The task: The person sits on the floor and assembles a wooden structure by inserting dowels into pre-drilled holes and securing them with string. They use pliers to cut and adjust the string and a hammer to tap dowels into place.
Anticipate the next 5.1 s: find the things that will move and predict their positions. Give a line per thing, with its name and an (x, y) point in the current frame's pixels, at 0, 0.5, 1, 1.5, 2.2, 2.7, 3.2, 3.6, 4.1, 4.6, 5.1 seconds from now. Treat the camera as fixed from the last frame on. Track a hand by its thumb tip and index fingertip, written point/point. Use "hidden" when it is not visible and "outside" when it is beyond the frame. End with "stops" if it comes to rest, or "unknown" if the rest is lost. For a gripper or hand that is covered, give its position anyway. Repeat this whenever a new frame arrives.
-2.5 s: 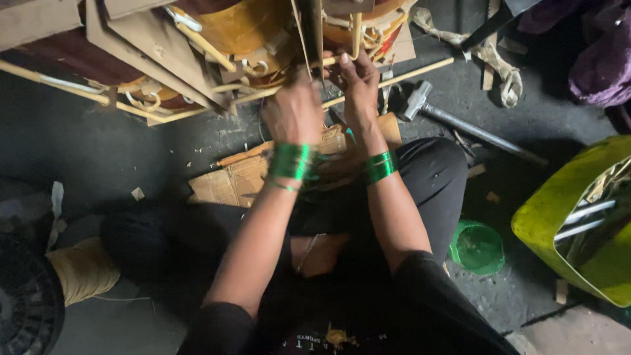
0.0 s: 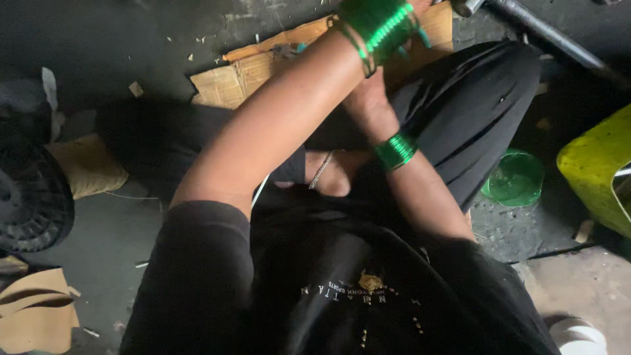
flat metal knife: hidden hidden hidden (515, 52) outside outside outside outside outside outside outside
right hand: (319, 68)/(320, 50) (303, 123)/(297, 104) (313, 112)/(307, 94) (495, 84)/(498, 67) outside outside outside outside outside outside outside

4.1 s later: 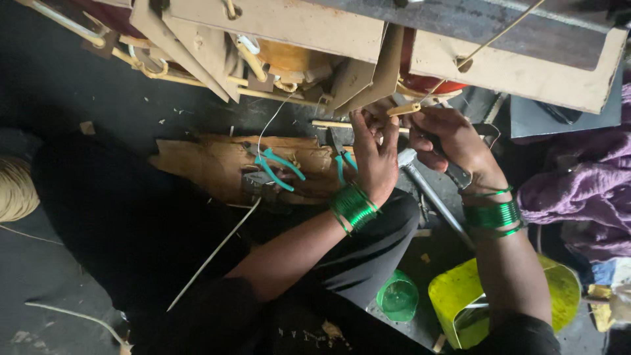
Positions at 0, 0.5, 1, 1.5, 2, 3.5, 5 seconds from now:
flat metal knife: (437, 151) (448, 149) (454, 141) (415, 139) hidden hidden hidden
short pale hollow dowel: (404, 109) (402, 107) (402, 100) (398, 101) (362, 111) (382, 111) (367, 132)
left hand: (397, 117)/(374, 94) (382, 114)/(371, 99) (383, 101)/(386, 105) (377, 94)/(383, 95) (362, 104)/(368, 99) (368, 129)/(365, 93) (349, 129)/(348, 131)
right hand: (418, 113)/(409, 127) (425, 108)/(419, 123) (427, 106)/(423, 117) (419, 112)/(417, 133) (417, 109)/(407, 109) (354, 170)/(363, 159) (367, 135)/(380, 127)

